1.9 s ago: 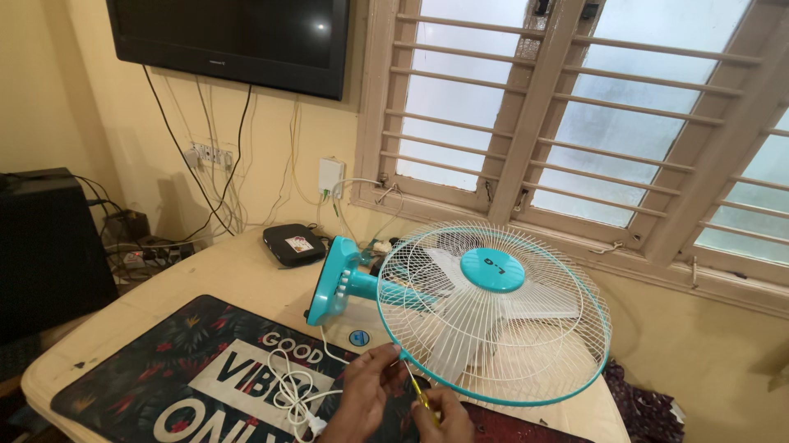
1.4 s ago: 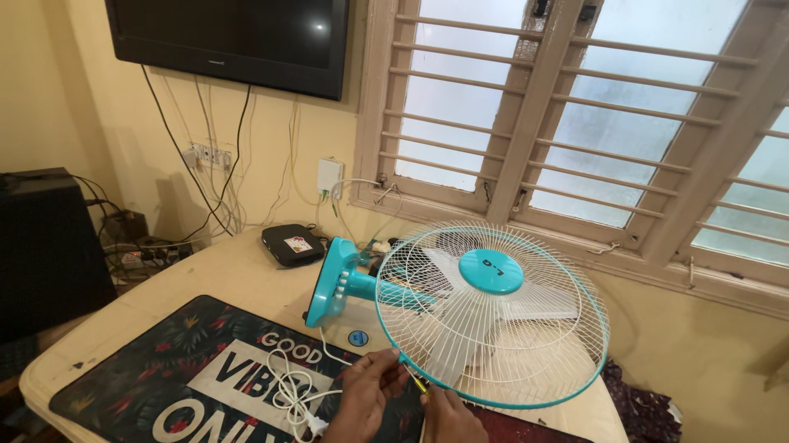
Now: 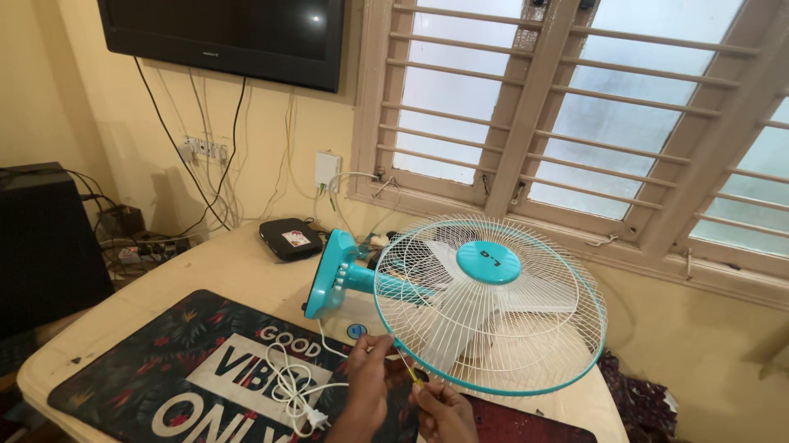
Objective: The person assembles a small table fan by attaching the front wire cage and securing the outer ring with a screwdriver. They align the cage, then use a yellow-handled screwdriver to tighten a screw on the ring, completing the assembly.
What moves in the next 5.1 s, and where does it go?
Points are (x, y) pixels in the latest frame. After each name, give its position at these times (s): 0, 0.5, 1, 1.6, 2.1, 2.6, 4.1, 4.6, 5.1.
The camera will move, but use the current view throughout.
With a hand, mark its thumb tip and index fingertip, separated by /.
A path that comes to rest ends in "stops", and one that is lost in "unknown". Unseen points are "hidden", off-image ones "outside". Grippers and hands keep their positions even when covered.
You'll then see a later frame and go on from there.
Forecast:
yellow-handled screwdriver: (415, 379) (416, 374) (417, 372) (418, 364) (419, 369) (485, 413) (519, 438) (519, 438) hidden
left hand: (387, 337)/(384, 344) (391, 333)/(390, 336) (390, 328)/(387, 338) (392, 323)/(389, 337) (392, 325)/(389, 337) (388, 319)/(385, 328) (388, 324)/(388, 334) (393, 327)/(389, 339) (396, 333)/(393, 345)
right hand: (420, 390)/(421, 392) (416, 384)/(420, 382) (417, 380)/(424, 367) (419, 379)/(426, 359) (422, 386)/(426, 370) (489, 426)/(493, 413) (455, 418)/(452, 401) (423, 358)/(421, 349) (407, 361)/(408, 346)

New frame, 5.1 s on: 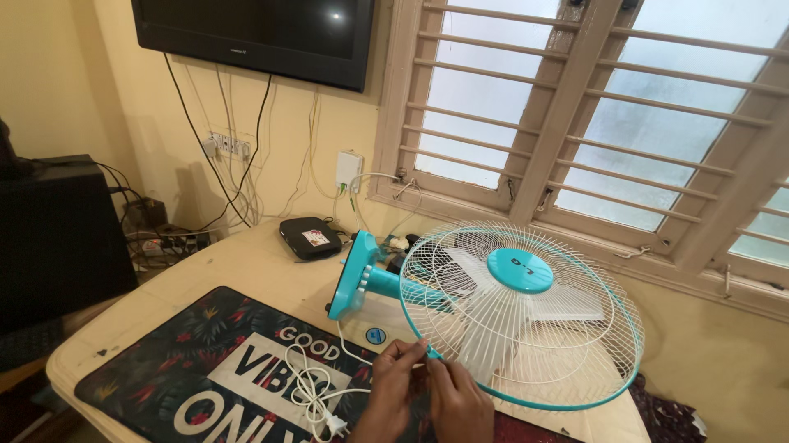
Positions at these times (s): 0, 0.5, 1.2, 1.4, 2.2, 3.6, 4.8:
left hand: (421, 344)/(416, 356) (448, 363)/(444, 371) (453, 369)/(457, 374) (453, 372)/(456, 376) (454, 373)/(454, 378) (451, 379)/(457, 379) (454, 379)/(461, 379)
right hand: (432, 374)/(434, 359) (463, 384)/(464, 375) (470, 385)/(470, 378) (465, 384)/(468, 375) (466, 388)/(467, 375) (470, 397)/(471, 382) (469, 388)/(473, 369)

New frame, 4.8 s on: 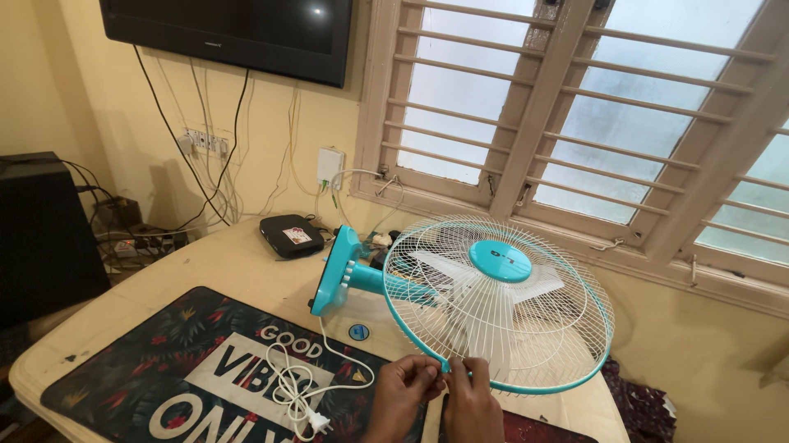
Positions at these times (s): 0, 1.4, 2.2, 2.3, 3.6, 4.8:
left hand: (433, 368)/(440, 368) (428, 364)/(426, 358) (433, 372)/(425, 354) (434, 373)/(426, 355) (436, 367)/(441, 363) (428, 363)/(434, 371)

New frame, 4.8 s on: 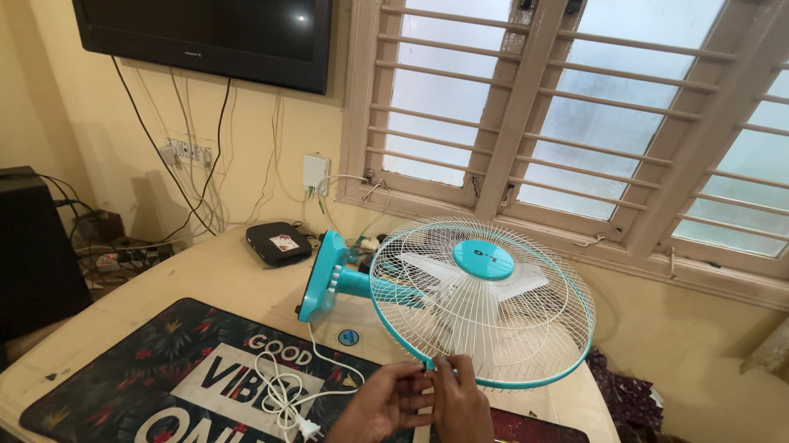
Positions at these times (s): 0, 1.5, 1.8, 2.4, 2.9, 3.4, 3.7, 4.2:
left hand: (415, 364)/(422, 373) (432, 359)/(425, 371) (433, 360)/(425, 372) (434, 361)/(423, 370) (426, 348)/(417, 357) (401, 330)/(395, 337) (409, 336)/(396, 334) (405, 344)/(390, 336)
right hand: (432, 375)/(435, 359) (440, 386)/(435, 359) (441, 385)/(436, 358) (446, 377)/(451, 331) (439, 364)/(464, 330) (411, 343)/(437, 316) (412, 340)/(437, 314) (404, 348)/(430, 315)

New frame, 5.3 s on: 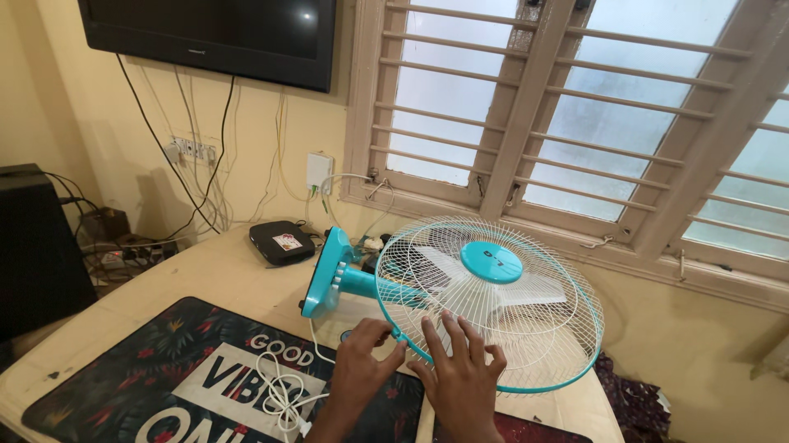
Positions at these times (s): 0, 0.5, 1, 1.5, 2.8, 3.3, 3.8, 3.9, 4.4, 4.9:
yellow-handled screwdriver: outside outside outside (469, 425) (421, 377) (421, 374) (421, 374) (421, 374) (424, 370) (417, 376)
left hand: (404, 346)/(391, 331) (401, 342)/(388, 327) (395, 336)/(387, 321) (389, 337)/(383, 321) (393, 343)/(386, 326) (392, 341)/(386, 325) (392, 340)/(385, 325) (393, 340)/(385, 325) (388, 343)/(387, 326) (386, 337)/(385, 327)
right hand: (410, 364)/(427, 320) (451, 393)/(453, 376) outside/(527, 437) (472, 438)/(479, 427) (422, 389)/(428, 376) (422, 389)/(428, 373) (426, 385)/(427, 370) (426, 383)/(428, 368) (429, 374)/(428, 369) (427, 373)/(421, 387)

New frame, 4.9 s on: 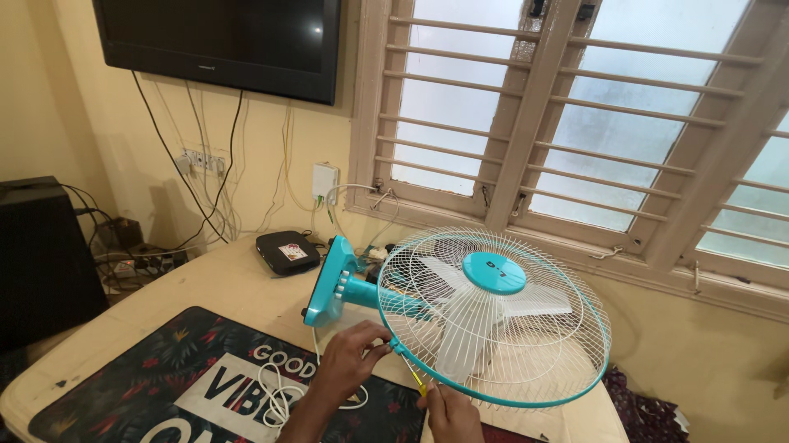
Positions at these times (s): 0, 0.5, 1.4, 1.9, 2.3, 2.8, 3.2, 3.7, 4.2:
yellow-handled screwdriver: (422, 389) (421, 392) (437, 382) (429, 382) (421, 387) (419, 388) (420, 383) (424, 379) (423, 374)
left hand: (389, 348)/(389, 338) (392, 353)/(390, 336) (398, 357)/(395, 346) (393, 350)/(390, 337) (396, 350)/(389, 332) (398, 344)/(390, 332) (400, 343)/(389, 334) (399, 329)/(395, 333) (400, 325)/(393, 328)
right hand: (432, 386)/(427, 400) (431, 389)/(419, 402) (442, 393)/(452, 384) (431, 387)/(439, 395) (435, 384)/(418, 400) (418, 392)/(422, 406) (420, 390)/(423, 383) (428, 388)/(430, 376) (425, 383)/(427, 376)

